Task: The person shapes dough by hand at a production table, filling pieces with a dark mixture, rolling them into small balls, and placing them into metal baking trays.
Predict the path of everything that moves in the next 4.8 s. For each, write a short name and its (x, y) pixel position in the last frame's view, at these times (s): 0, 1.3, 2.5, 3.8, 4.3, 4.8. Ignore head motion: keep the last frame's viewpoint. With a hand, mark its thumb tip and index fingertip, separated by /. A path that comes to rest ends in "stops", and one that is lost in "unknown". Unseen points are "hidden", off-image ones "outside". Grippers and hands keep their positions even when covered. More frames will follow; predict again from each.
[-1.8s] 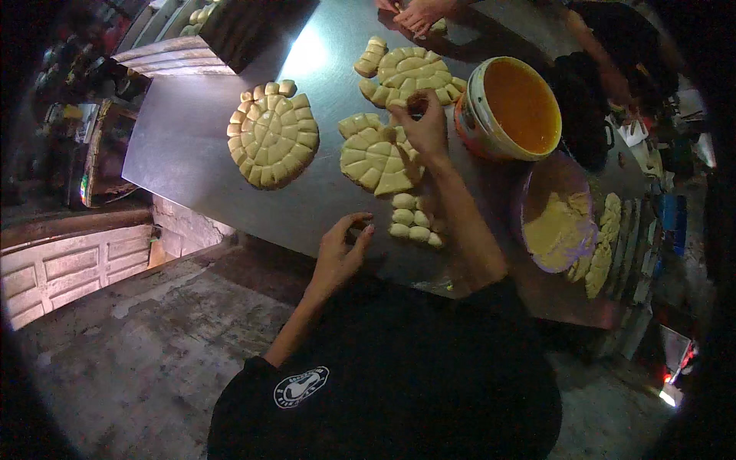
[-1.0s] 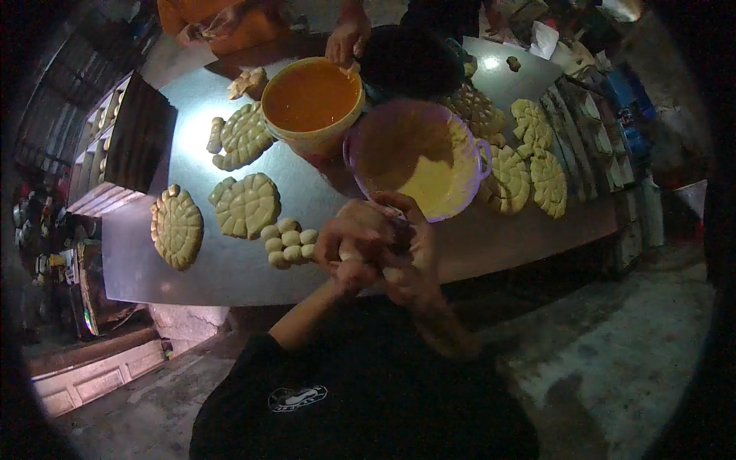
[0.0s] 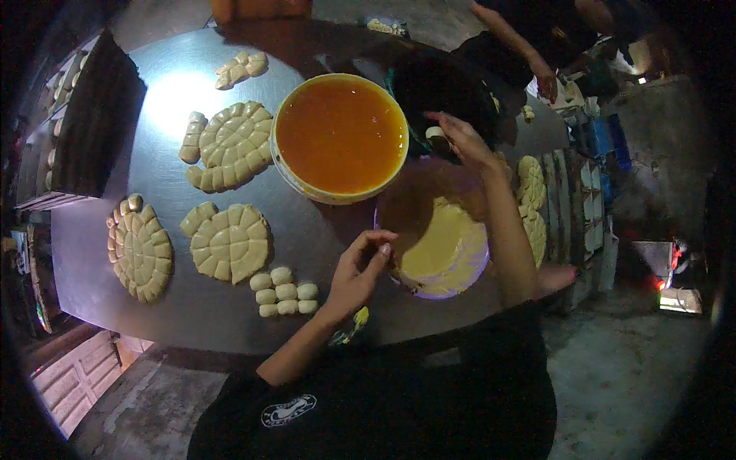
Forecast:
cluster of dough balls: (283, 293) (283, 293) (283, 293) (283, 293) (283, 293) (310, 284)
small dough piece: (436, 136) (362, 392) (307, 271) (306, 266) (306, 266) hidden
left hand: (389, 247)/(394, 238) (357, 361)/(357, 350) (266, 293)/(273, 285) (256, 320)/(276, 283) (203, 288)/(219, 259) (287, 276)/(291, 259)
right hand: (442, 115)/(426, 118) (373, 391)/(365, 394) (319, 266)/(323, 259) (315, 375)/(302, 344) (250, 391)/(240, 351) (311, 271)/(309, 262)

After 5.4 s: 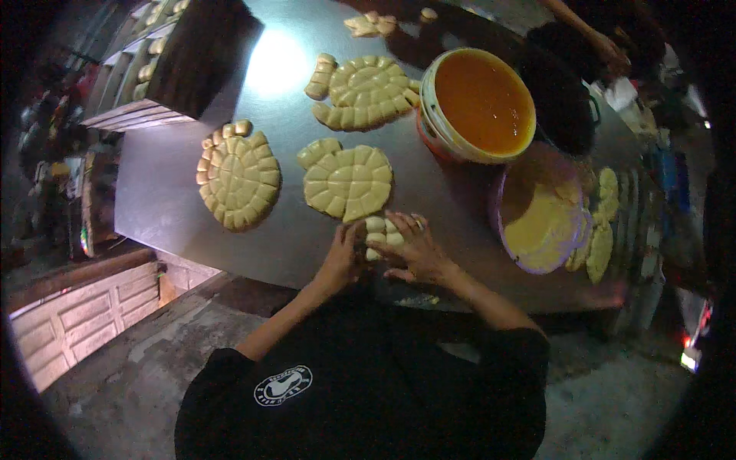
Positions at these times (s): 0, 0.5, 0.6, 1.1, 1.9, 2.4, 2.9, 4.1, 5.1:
cluster of dough balls: (382, 236) (400, 233) (383, 245) (128, 134) (138, 71) (132, 73) (127, 70) stops
yellow lump of margarine: (434, 300) (434, 300) (434, 300) (434, 300) (434, 300) (434, 300) (434, 300) (464, 273) (439, 291)
left hand: (365, 256)/(364, 223) (379, 222)/(373, 223) (355, 216)/(346, 219) (116, 188)/(138, 183) (131, 84)/(135, 77) (129, 96)/(134, 91) (115, 118)/(109, 103) (202, 216)/(201, 203) (205, 218)/(205, 204)
right hand: (390, 270)/(372, 243) (393, 217)/(381, 220) (381, 211)/(358, 225) (129, 100)/(125, 118) (156, 57)/(146, 58) (145, 74)/(140, 73) (111, 95)/(109, 87) (442, 286)/(475, 273) (419, 320)/(444, 278)

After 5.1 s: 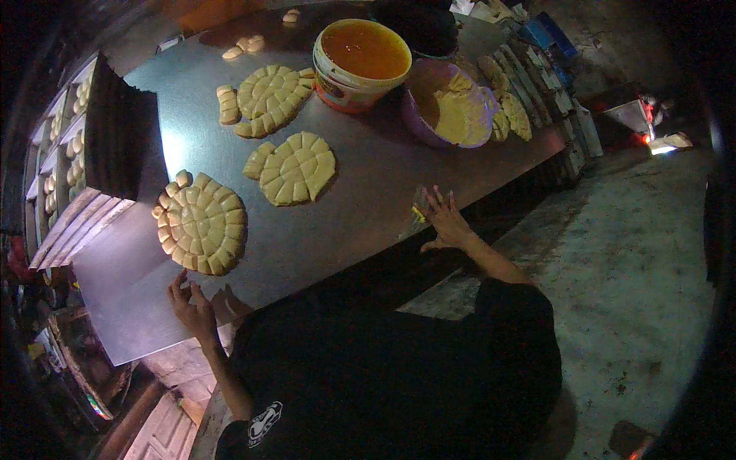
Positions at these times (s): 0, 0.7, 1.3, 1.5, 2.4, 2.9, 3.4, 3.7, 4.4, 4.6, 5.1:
yellow lump of margarine: (419, 214) (412, 231) (485, 195) (498, 181) (491, 182) stops
left hand: (191, 284)/(184, 271) (169, 287)/(162, 275) (184, 261)/(178, 248) (216, 246)/(208, 233) (244, 250)/(239, 235) (204, 279)/(198, 265) (233, 254)/(231, 239) (312, 223)/(318, 208) (331, 248)/(322, 222) (371, 242)/(381, 218) (330, 244)/(332, 221)
right hand: (421, 250)/(415, 203) (398, 256)/(413, 218) (478, 215)/(492, 188) (486, 200)/(499, 179) (372, 252)/(377, 220) (339, 210)/(356, 187) (419, 185)/(445, 181) (325, 243)/(326, 215) (406, 195)/(402, 172) (367, 179)/(364, 156) (364, 175)/(361, 160)

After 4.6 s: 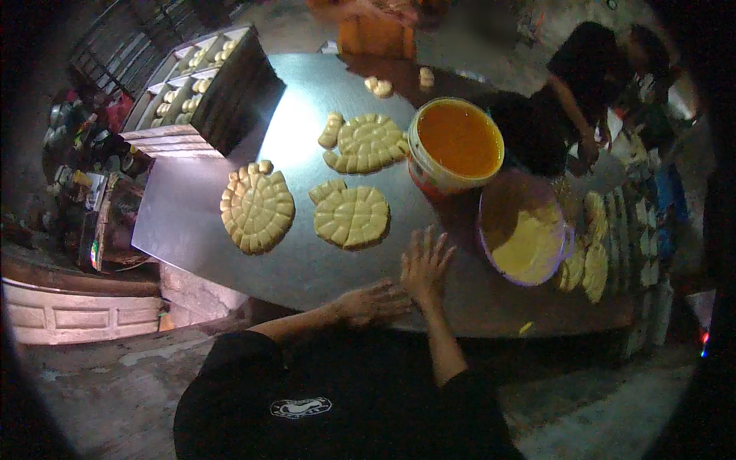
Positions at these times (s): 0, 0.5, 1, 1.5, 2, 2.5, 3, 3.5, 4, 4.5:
small dough piece: hidden hidden (356, 190) (363, 199) (439, 220) (495, 238) (495, 255) (479, 258) (503, 290) (491, 340)
left hand: (379, 313)/(401, 300) (343, 291)/(357, 275) (348, 220)/(338, 196) (344, 203)/(351, 188) (450, 353)/(474, 318) (461, 276)/(464, 268) (442, 262)/(445, 258) (460, 244)/(475, 256) (497, 300)/(500, 285) (493, 322)/(493, 315)
right hand: (411, 260)/(420, 238) (411, 255)/(417, 240) (354, 187)/(362, 179) (364, 204)/(377, 184) (457, 313)/(468, 272) (494, 245)/(499, 225) (509, 238)/(503, 241) (495, 259)/(502, 237) (506, 308)/(513, 293) (505, 345)/(507, 336)

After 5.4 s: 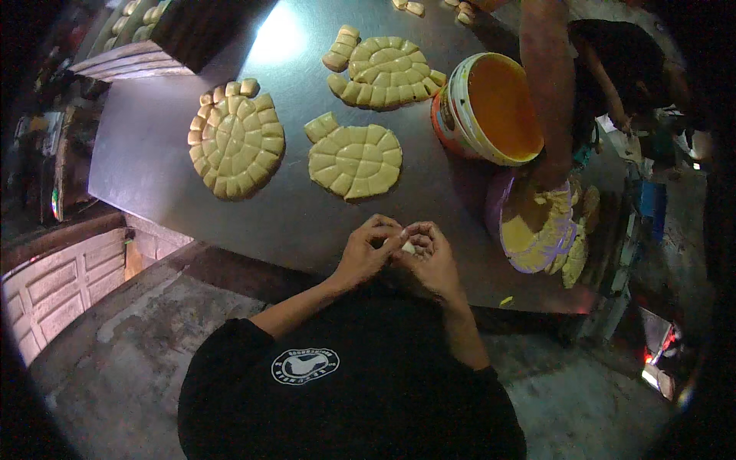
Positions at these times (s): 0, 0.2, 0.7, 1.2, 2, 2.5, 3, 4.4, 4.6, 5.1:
small dough piece: (407, 246) (390, 229) (384, 221) stops
small dough piece: (328, 122) (328, 122) (321, 125) (516, 262) (512, 268) (501, 224) (497, 245) (484, 339) (455, 289) (387, 216)
left hand: (400, 237)/(401, 230) (368, 218)/(366, 202) (337, 158)/(327, 138) (471, 252)/(481, 226) (488, 284)/(488, 245) (453, 219)/(454, 217) (476, 221)/(483, 234) (481, 307)/(483, 296) (444, 269)/(454, 269) (359, 223)/(357, 211)
right hand: (398, 247)/(409, 225) (395, 233)/(403, 221) (317, 122)/(325, 112) (499, 246)/(518, 234) (516, 264)/(525, 231) (520, 203)/(506, 201) (510, 247)/(519, 226) (486, 344)/(506, 323) (449, 296)/(465, 264) (388, 225)/(392, 208)

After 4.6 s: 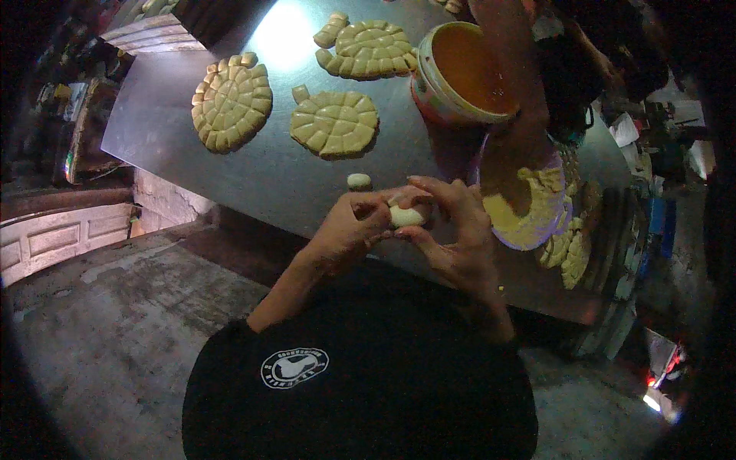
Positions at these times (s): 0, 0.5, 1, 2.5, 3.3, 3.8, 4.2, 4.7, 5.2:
small dough piece: (406, 216) (364, 177) (360, 168) stops
small dough piece: (300, 94) (300, 94) (300, 94) (485, 214) (437, 145) (436, 244) (455, 311) (397, 251) (361, 198)
left hand: (399, 202)/(415, 210) (335, 180)/(336, 171) (316, 184)/(318, 180) (445, 225)/(448, 220) (421, 157)/(431, 144) (434, 215)/(442, 225) (456, 309)/(460, 294) (391, 238)/(397, 242) (340, 198)/(339, 190)
right hand: (405, 233)/(415, 185) (364, 188)/(371, 172) (322, 100)/(328, 91) (486, 164)/(490, 162) (441, 178)/(452, 143) (446, 261)/(448, 248) (455, 321)/(470, 302) (388, 260)/(405, 225) (391, 199)/(407, 188)

